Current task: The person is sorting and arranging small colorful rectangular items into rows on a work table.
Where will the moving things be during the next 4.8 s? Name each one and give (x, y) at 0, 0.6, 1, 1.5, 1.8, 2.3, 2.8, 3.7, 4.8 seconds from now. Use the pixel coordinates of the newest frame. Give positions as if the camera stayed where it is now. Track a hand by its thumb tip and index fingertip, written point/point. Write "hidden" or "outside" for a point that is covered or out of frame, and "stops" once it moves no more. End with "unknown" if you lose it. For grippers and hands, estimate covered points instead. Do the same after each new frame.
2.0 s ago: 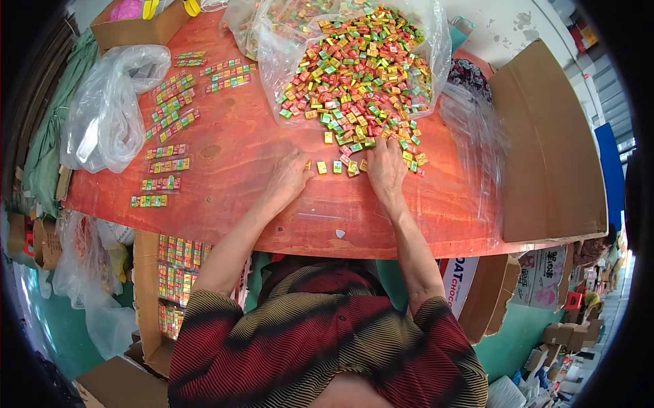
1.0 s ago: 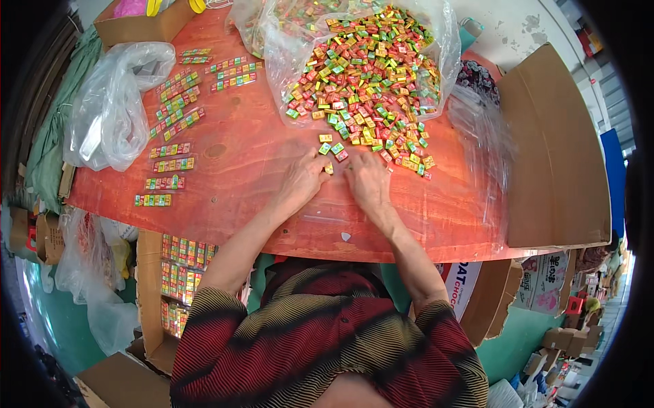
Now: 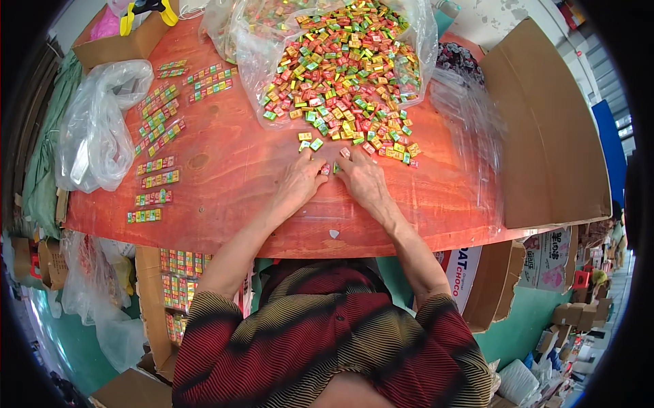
row of colorful wrapped candies: hidden hidden hidden (333, 172) (333, 172) (331, 172) (332, 172) (329, 189) (271, 210)
clear plastic tray: (323, 211) (323, 211) (323, 211) (323, 211) (323, 211) (323, 211) (323, 211) (323, 211) (269, 211)
left hand: (325, 181)/(326, 164) (326, 181)/(326, 163) (333, 184)/(334, 162) (334, 184)/(335, 168) (333, 184)/(334, 167) (310, 183)/(318, 158) (314, 183)/(318, 162) (320, 198)/(323, 181) (302, 236)/(295, 199)
right hand: (343, 172)/(343, 161) (365, 159)/(370, 151) (349, 172)/(354, 162) (358, 163)/(356, 153) (367, 170)/(364, 163) (382, 173)/(381, 160) (381, 176)/(381, 164) (347, 197)/(342, 179) (375, 222)/(383, 201)

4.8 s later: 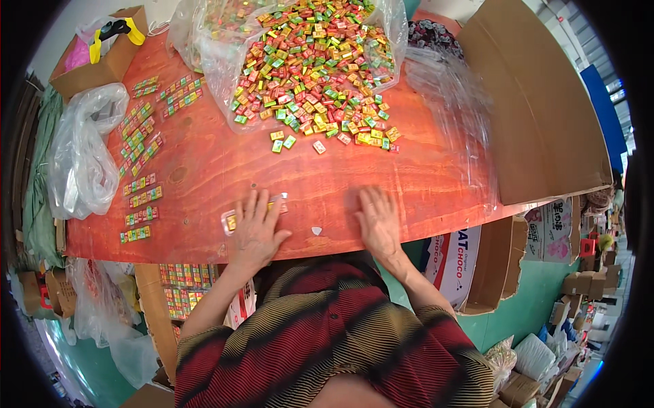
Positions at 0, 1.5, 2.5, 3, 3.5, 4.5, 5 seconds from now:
row of colorful wrapped candies: (255, 213) (222, 207) stops
clear plastic tray: (255, 213) (222, 207) stops
clear plastic tray: (372, 204) (322, 209) stops
left hand: (290, 235)/(278, 199) (303, 170)/(303, 154) (320, 166)/(322, 146) (337, 171)/(334, 155) (334, 166)/(333, 151) (322, 170)/(328, 145) (318, 171)/(326, 147)
right hand: (363, 213)/(369, 190) (341, 167)/(339, 156) (327, 166)/(328, 148) (354, 144)/(360, 136) (367, 158)/(375, 145) (392, 149)/(400, 148) (359, 171)/(360, 152)

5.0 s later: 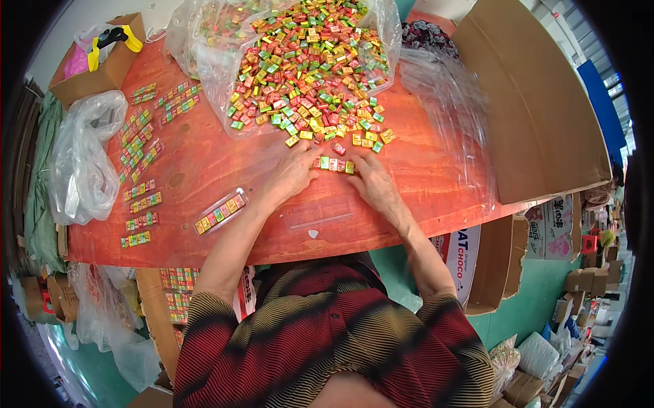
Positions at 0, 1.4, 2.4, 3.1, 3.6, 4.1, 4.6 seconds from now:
row of colorful wrapped candies: (333, 164) (319, 216) (304, 209) (225, 214) (205, 202) stops
clear plastic tray: (320, 213) (316, 217) (302, 209) (224, 214) (205, 202) stops
clear plastic tray: hidden hidden hidden hidden (427, 169) (350, 186) (311, 204)
clear plastic tray: hidden hidden hidden hidden (436, 169) (384, 191) (408, 190)
left hand: (315, 175)/(323, 152) (326, 245)/(308, 213) (321, 247)/(313, 209) (236, 223)/(222, 192) (208, 205)/(193, 181) (358, 219)/(363, 191) (334, 229)/(328, 210)
right hand: (356, 175)/(356, 155) (334, 258)/(343, 216) (319, 259)/(322, 212) (296, 227)/(293, 193) (402, 178)/(416, 162) (369, 227)/(368, 214) (398, 194)/(397, 186)

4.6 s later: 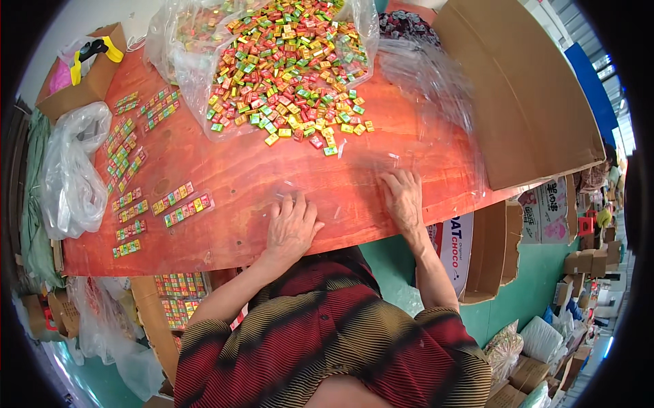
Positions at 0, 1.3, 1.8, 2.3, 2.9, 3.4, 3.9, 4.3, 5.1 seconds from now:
row of colorful wrapped candies: hidden hidden hidden hidden (276, 162) (293, 161) stops
clear plastic tray: (393, 182) (354, 181) stops
left hand: (321, 226)/(313, 207) (270, 167)/(267, 153) (267, 157)/(261, 148) (275, 168)/(263, 159) (280, 173)/(277, 153) (297, 169)/(296, 153) (304, 171)/(299, 152) (306, 165)/(302, 150) (292, 172)/(289, 157)
right hand: (384, 187)/(383, 178) (310, 150)/(302, 141) (286, 151)/(281, 144) (288, 164)/(283, 157) (291, 169)/(284, 150) (314, 151)/(315, 145) (321, 160)/(318, 152) (335, 154)/(334, 148) (324, 147)/(323, 135)

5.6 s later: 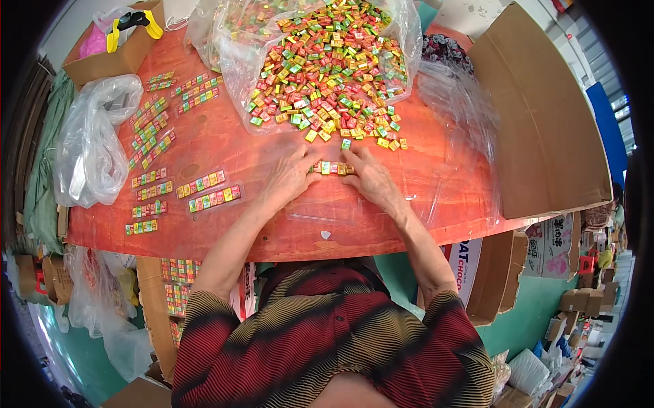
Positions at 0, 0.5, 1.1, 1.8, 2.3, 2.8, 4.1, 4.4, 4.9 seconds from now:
row of colorful wrapped candies: (332, 168) (327, 169) (319, 211) (317, 214) (263, 219) (242, 224) stops
clear plastic tray: (322, 212) (322, 212) (319, 213) (316, 214) (259, 220) (242, 223) stops
clear plastic tray: (403, 191) (403, 191) (403, 191) (388, 208) (334, 212) (330, 217) stops
left hand: (321, 178)/(322, 159) (322, 172)/(324, 158) (320, 235)/(309, 204) (334, 246)/(328, 204) (297, 239)/(276, 206) (325, 160)/(320, 133) (316, 176)/(312, 162) (305, 172)/(305, 159) (313, 170)/(318, 157)
right hand: (347, 176)/(348, 156) (343, 175)/(338, 158) (332, 247)/(339, 214) (332, 253)/(341, 212) (328, 225)/(330, 198) (329, 149)/(325, 129) (360, 158)/(359, 148) (333, 156)/(330, 148) (338, 161)/(337, 147)

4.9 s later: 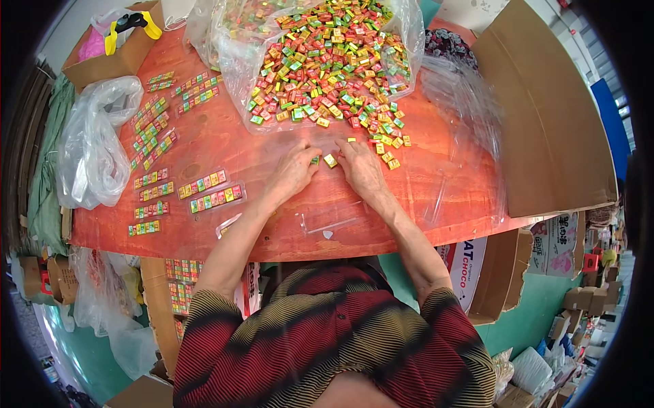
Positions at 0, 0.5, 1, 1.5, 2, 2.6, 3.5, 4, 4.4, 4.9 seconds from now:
row of colorful wrapped candies: hidden (327, 160) (336, 164) (325, 167) (330, 169) (341, 170) (346, 172) (345, 171) stops
left hand: (316, 167)/(321, 154) (331, 174)/(330, 151) (338, 170)/(338, 155) (325, 176)/(328, 162) (329, 180)/(332, 162) (338, 179)/(341, 163) (337, 181)/(340, 165) (338, 178)/(339, 162) stops
right hand: (341, 158)/(340, 144) (339, 164)/(335, 149) (358, 171)/(362, 159) (385, 175)/(376, 159) (346, 183)/(348, 165) (388, 176)/(395, 172) (388, 143)/(394, 133) (392, 163)/(395, 154) (382, 167)/(370, 153) (362, 176)/(357, 157)

